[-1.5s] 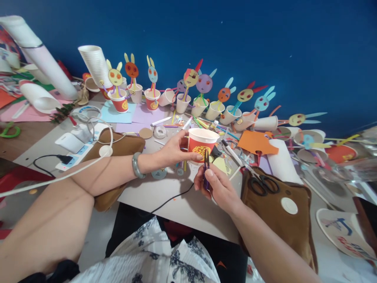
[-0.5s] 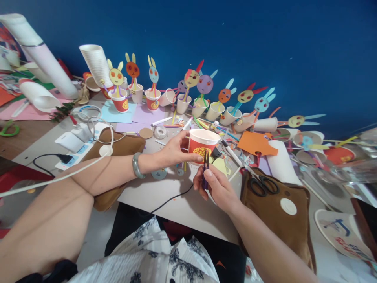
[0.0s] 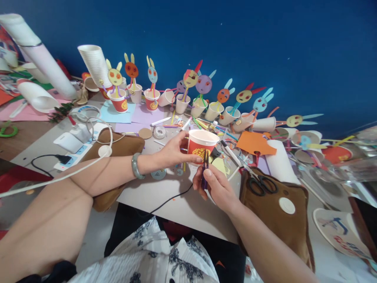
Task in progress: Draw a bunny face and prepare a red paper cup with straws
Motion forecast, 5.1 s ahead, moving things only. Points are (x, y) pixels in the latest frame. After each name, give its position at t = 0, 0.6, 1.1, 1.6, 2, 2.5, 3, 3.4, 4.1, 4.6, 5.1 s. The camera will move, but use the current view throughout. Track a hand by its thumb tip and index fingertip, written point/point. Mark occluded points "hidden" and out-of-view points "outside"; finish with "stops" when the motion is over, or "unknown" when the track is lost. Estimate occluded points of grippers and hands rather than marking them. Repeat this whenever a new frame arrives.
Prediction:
red paper cup with yellow emblem: (201, 147) (203, 150) (201, 146) (201, 146) (202, 147) (203, 150) (203, 161) (204, 160) (203, 159) (206, 172) (200, 171)
small dark thread snips: (206, 169) (208, 170) (206, 170) (205, 170) (206, 171) (209, 171) (257, 158) (232, 162) (238, 161) (233, 158) (227, 158)
left hand: (205, 161)/(199, 138) (205, 165)/(200, 142) (206, 160)/(198, 137) (205, 161)/(199, 137) (206, 163)/(200, 139) (205, 166)/(200, 141) (198, 162)/(210, 152) (194, 154)/(208, 164) (208, 166)/(207, 152) (208, 173)/(210, 159) (204, 163)/(197, 165)
right hand: (204, 168)/(198, 178) (207, 169)/(200, 178) (205, 170)/(198, 179) (204, 170)/(198, 179) (206, 170)/(199, 179) (209, 171)/(201, 179) (237, 159)/(236, 160) (214, 167)/(217, 170) (217, 162)/(219, 160) (221, 159)/(219, 164) (218, 161)/(216, 160)

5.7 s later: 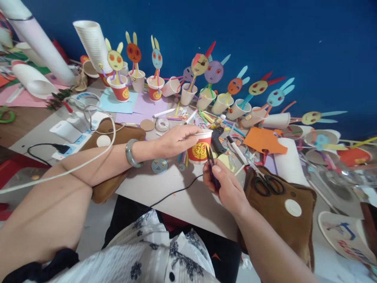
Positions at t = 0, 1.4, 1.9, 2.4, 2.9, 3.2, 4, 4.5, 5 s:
red paper cup with yellow emblem: (199, 147) (197, 153) (197, 152) (197, 151) (197, 149) (199, 142) (202, 139) (201, 149) (201, 148)
left hand: (198, 137)/(199, 143) (202, 145)/(201, 145) (201, 145)/(201, 145) (202, 145)/(201, 146) (204, 146)/(201, 146) (203, 148)/(200, 149) (201, 150)/(203, 151) (206, 149)/(205, 148) (204, 149)/(203, 149)
right hand: (213, 163)/(204, 171) (213, 164)/(206, 175) (211, 163)/(208, 176) (212, 163)/(211, 176) (210, 163)/(209, 173) (210, 165)/(211, 172) (211, 168)/(210, 171) (212, 167)/(211, 168) (212, 168)/(213, 168)

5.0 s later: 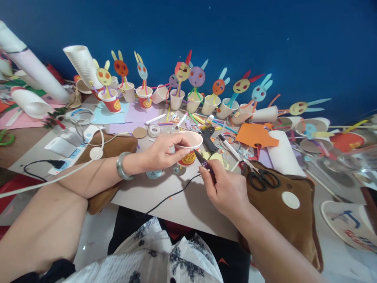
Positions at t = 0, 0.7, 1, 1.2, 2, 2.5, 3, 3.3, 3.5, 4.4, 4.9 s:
red paper cup with yellow emblem: (187, 149) (184, 143) (185, 143) (185, 142) (186, 144) (187, 152) (184, 156) (183, 156) (183, 155) (184, 159) (184, 161)
small dark thread snips: (205, 165) (203, 164) (204, 166) (204, 163) (204, 165) (207, 166) (212, 167) (209, 168) (208, 168) (205, 181) (203, 181)
left hand: (190, 150)/(189, 150) (188, 152)/(187, 152) (187, 153)/(189, 153) (187, 153)/(190, 154) (188, 153)/(189, 154) (190, 144)/(188, 144) (187, 149)/(186, 150) (187, 151)/(188, 153) (187, 153)/(188, 154) (183, 166)/(183, 170) (184, 167)/(183, 171)
right hand: (202, 168)/(204, 168) (199, 166)/(202, 174) (200, 167)/(203, 172) (201, 165)/(204, 176) (200, 167)/(202, 172) (202, 168)/(203, 171) (204, 169)/(207, 165) (202, 169)/(206, 164) (202, 169)/(206, 165) (204, 182)/(211, 185) (204, 182)/(212, 187)

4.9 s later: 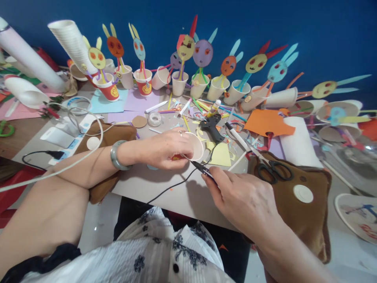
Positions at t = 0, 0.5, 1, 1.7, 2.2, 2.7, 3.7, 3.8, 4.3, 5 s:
red paper cup with yellow emblem: (186, 151) (187, 149) (189, 159) (191, 152) (192, 153) (194, 153) (196, 159) (196, 160) (196, 156) (195, 149)
small dark thread snips: (207, 173) (211, 167) (216, 165) (219, 161) (219, 161) (219, 162) (219, 160) (219, 160) (222, 161) (228, 155)
left hand: (185, 158)/(184, 162) (191, 153)/(189, 155) (196, 150)/(190, 149) (199, 146)/(191, 145) (199, 146)/(194, 148) (200, 146)/(195, 148) (203, 144)/(194, 147) (203, 144)/(194, 147) (200, 139)/(196, 143) (198, 133)/(193, 136)
right hand: (207, 174)/(215, 179) (210, 170)/(218, 175) (212, 167)/(219, 172) (214, 164)/(215, 163) (213, 164)/(215, 166) (212, 165)/(215, 168) (213, 161)/(218, 165) (213, 161)/(219, 165) (213, 163)/(218, 166) (217, 158)/(222, 162)

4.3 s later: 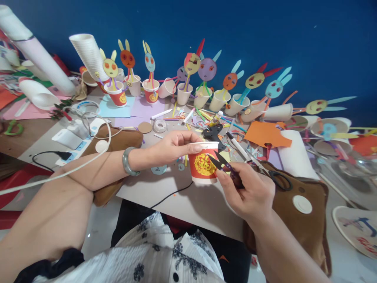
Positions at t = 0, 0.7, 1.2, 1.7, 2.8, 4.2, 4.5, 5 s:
red paper cup with yellow emblem: (203, 163) (202, 156) (201, 157) (196, 159) (197, 164) (201, 166) (203, 167) (204, 167)
small dark thread snips: (227, 169) (232, 163) (222, 166) (221, 170) (223, 173) (222, 171) stops
left hand: (208, 147)/(202, 150) (206, 142)/(199, 144) (205, 150)/(201, 150) (204, 155)/(200, 155) (206, 159)/(198, 157) (206, 157)/(201, 156) (209, 155)/(200, 155) (207, 153)/(198, 154)
right hand: (218, 171)/(222, 174) (221, 166)/(226, 169) (215, 170)/(218, 172) (215, 173)/(221, 178) (217, 175)/(224, 182) (215, 173)/(223, 182) (216, 174)/(221, 180) (214, 171)/(218, 177)

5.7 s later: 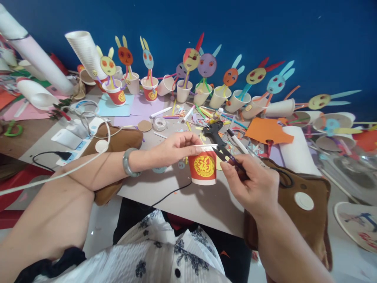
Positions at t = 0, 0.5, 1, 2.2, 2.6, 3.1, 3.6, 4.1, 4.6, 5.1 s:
red paper cup with yellow emblem: (203, 164) (193, 170) (191, 171) (188, 182) (188, 181) (199, 166) (201, 160) (201, 160) (199, 159) (204, 162)
small dark thread snips: (232, 161) (223, 167) (223, 168) (220, 178) (220, 178) (224, 169) (224, 167) (222, 168) (223, 171) (225, 169)
left hand: (210, 149)/(199, 151) (204, 158)/(194, 155) (203, 161)/(194, 158) (200, 174)/(190, 168) (200, 172)/(191, 168) (211, 154)/(198, 152) (208, 154)/(197, 154) (207, 155)/(199, 157) (206, 159)/(198, 160) (210, 155)/(200, 156)
right hand: (222, 163)/(226, 167) (217, 170)/(226, 173) (218, 170)/(227, 174) (217, 180)/(225, 185) (217, 179)/(225, 185) (219, 173)/(223, 173) (218, 170)/(223, 172) (218, 171)/(225, 177) (219, 175)/(228, 182) (220, 171)/(225, 178)

